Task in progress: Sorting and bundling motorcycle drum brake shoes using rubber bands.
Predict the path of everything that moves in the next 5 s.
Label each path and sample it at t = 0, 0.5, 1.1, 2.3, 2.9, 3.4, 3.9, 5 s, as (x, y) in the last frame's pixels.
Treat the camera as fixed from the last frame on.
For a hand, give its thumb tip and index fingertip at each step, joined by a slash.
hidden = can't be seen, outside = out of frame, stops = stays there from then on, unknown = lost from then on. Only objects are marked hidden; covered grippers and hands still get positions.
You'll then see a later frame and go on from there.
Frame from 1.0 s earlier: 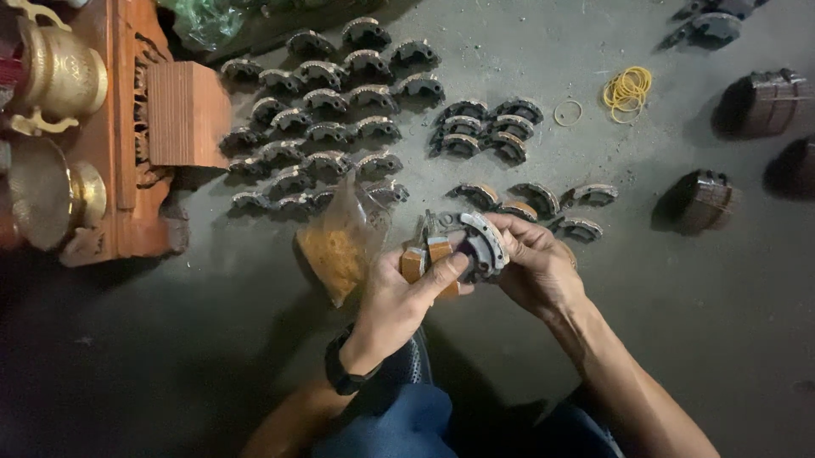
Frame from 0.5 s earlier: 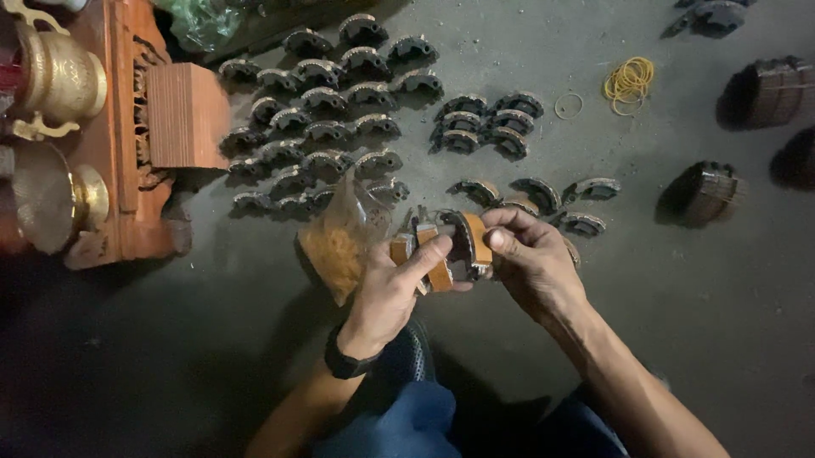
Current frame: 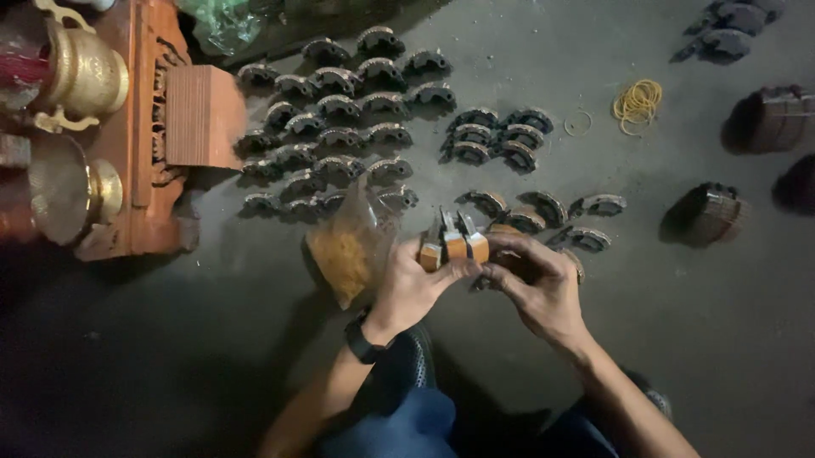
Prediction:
stack of orange-lined brake shoes: (443, 249) (445, 257) (464, 250) (463, 242) (463, 241) (469, 239) (474, 237) (516, 238)
curved brake shoe with orange lining: (476, 244) (474, 255) (616, 179) (620, 169) stops
curved brake shoe with orange lining: (600, 205) (600, 205) (600, 205) (529, 237) (518, 234) (518, 233) (495, 231) (532, 229)
left hand: (471, 263)/(469, 249) (470, 275)/(472, 258) (483, 257)/(487, 250) (488, 252)/(491, 243) (478, 244)/(481, 243) (475, 230)/(488, 226) (497, 240)/(504, 237) (530, 239)/(539, 234)
right hand: (489, 270)/(490, 240) (481, 281)/(484, 249) (619, 186)/(610, 170) (546, 247)/(536, 229) (541, 248)/(518, 231) (523, 235)/(520, 233) (500, 257)/(506, 238) (617, 105)/(627, 102)

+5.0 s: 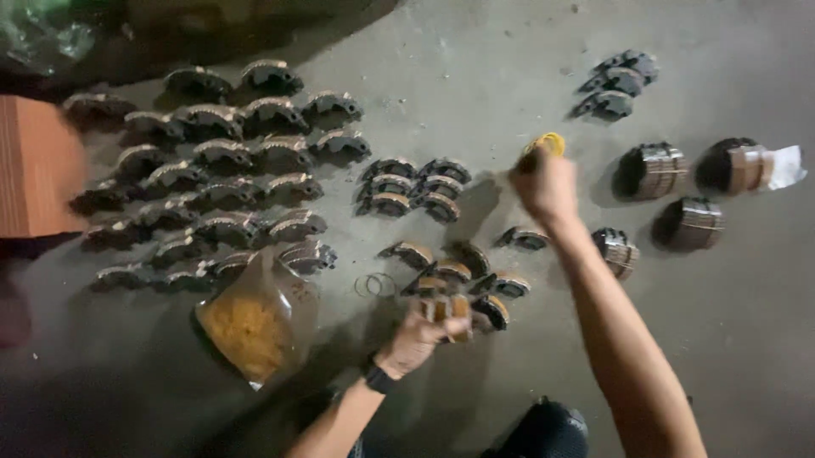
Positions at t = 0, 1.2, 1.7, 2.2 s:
stack of orange-lined brake shoes: (441, 312) (357, 288) (443, 261) (430, 255)
curved brake shoe with orange lining: (461, 314) (378, 287) (463, 263) (451, 251)
left hand: (456, 317)/(461, 302) (367, 295)/(382, 275) (462, 264)/(471, 258) (452, 255)/(454, 251)
right hand: (518, 166)/(526, 164) (435, 254)/(429, 231) (555, 179)/(553, 174) (563, 198)/(568, 191)

